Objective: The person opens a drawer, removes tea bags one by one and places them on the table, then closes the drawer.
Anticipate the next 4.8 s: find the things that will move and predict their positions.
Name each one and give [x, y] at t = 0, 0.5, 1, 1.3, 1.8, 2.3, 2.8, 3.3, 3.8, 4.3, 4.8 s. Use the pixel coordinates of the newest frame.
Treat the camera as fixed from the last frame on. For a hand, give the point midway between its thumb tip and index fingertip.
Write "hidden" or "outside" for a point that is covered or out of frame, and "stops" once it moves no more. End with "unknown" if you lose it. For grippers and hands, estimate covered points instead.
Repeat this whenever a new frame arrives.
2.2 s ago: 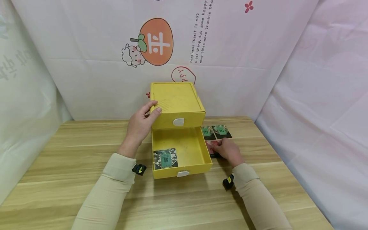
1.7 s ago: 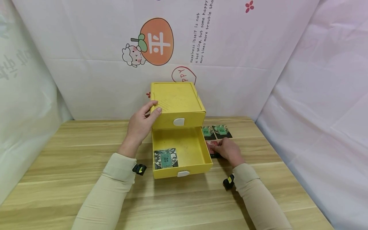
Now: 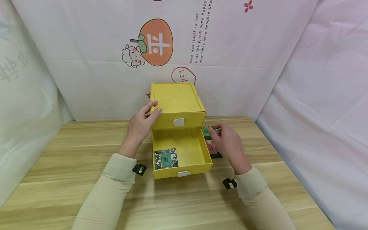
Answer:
teal and black tea bag: [166, 158] [166, 158] [166, 158] [166, 158] [166, 158] [165, 159] [165, 159] [165, 158] [165, 157] [166, 155] [173, 145]
right hand: [215, 129] [203, 135] [190, 141] [184, 145] [180, 151] [175, 152] [175, 150] [175, 150] [173, 154] [178, 156] [185, 147]

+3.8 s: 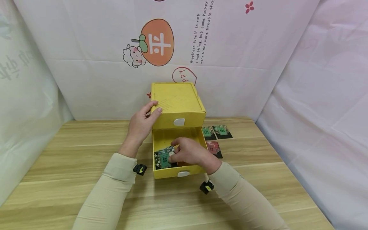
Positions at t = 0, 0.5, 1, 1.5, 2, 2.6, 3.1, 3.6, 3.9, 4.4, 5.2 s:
teal and black tea bag: [165, 157] [167, 155] [174, 145] [180, 140] [191, 131] [209, 123] [220, 123] [226, 126] [227, 129] [228, 134] [229, 144]
right hand: [173, 154] [178, 156] [186, 147] [191, 141] [201, 134] [217, 123] [230, 123] [234, 126] [235, 128] [236, 133] [238, 143]

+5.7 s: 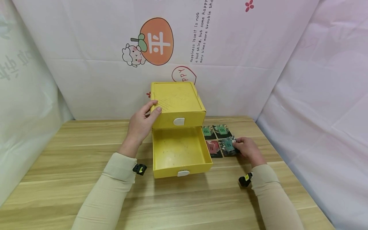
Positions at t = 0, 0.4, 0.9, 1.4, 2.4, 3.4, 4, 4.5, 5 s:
right hand: [238, 144] [238, 146] [239, 147] [239, 148] [239, 147] [241, 142] [235, 128] [229, 123] [217, 128]

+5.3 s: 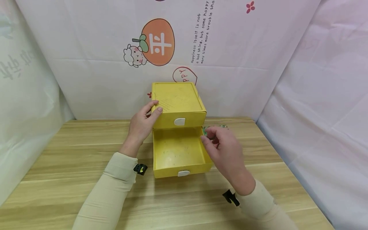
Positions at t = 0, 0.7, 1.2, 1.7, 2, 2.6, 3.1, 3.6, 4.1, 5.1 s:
yellow drawer with white handle: [182, 153] [182, 153] [182, 153] [182, 153] [182, 154] [181, 153] [182, 152] [181, 148] [181, 147] [180, 143]
right hand: [207, 136] [187, 156] [182, 170] [181, 174] [180, 175] [183, 173] [184, 169] [183, 163] [183, 158] [182, 148]

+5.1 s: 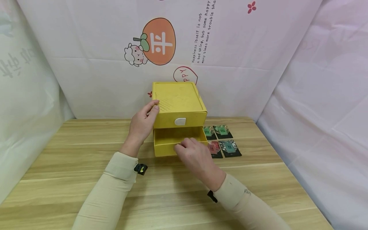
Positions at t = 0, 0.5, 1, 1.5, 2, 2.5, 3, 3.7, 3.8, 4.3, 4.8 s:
yellow drawer with white handle: [181, 142] [180, 140] [180, 138] [179, 137] [179, 135] stops
right hand: [182, 148] [180, 145] [180, 142] [180, 138] [180, 137] [180, 135] [180, 134] [179, 133] [179, 133] [180, 134] [180, 137]

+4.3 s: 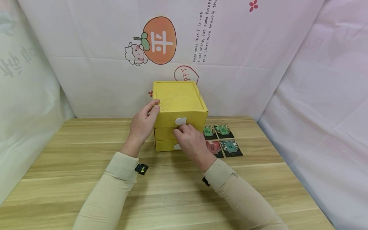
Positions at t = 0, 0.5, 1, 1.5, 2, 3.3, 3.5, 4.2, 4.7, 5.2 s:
yellow drawer with white handle: [178, 145] [178, 145] [178, 145] [178, 146] [178, 146] [178, 147] [178, 148] [178, 149] [179, 151] [179, 153]
right hand: [180, 133] [181, 136] [181, 143] [181, 145] [182, 145] [183, 148] [183, 148] [183, 152] [183, 155] [183, 159]

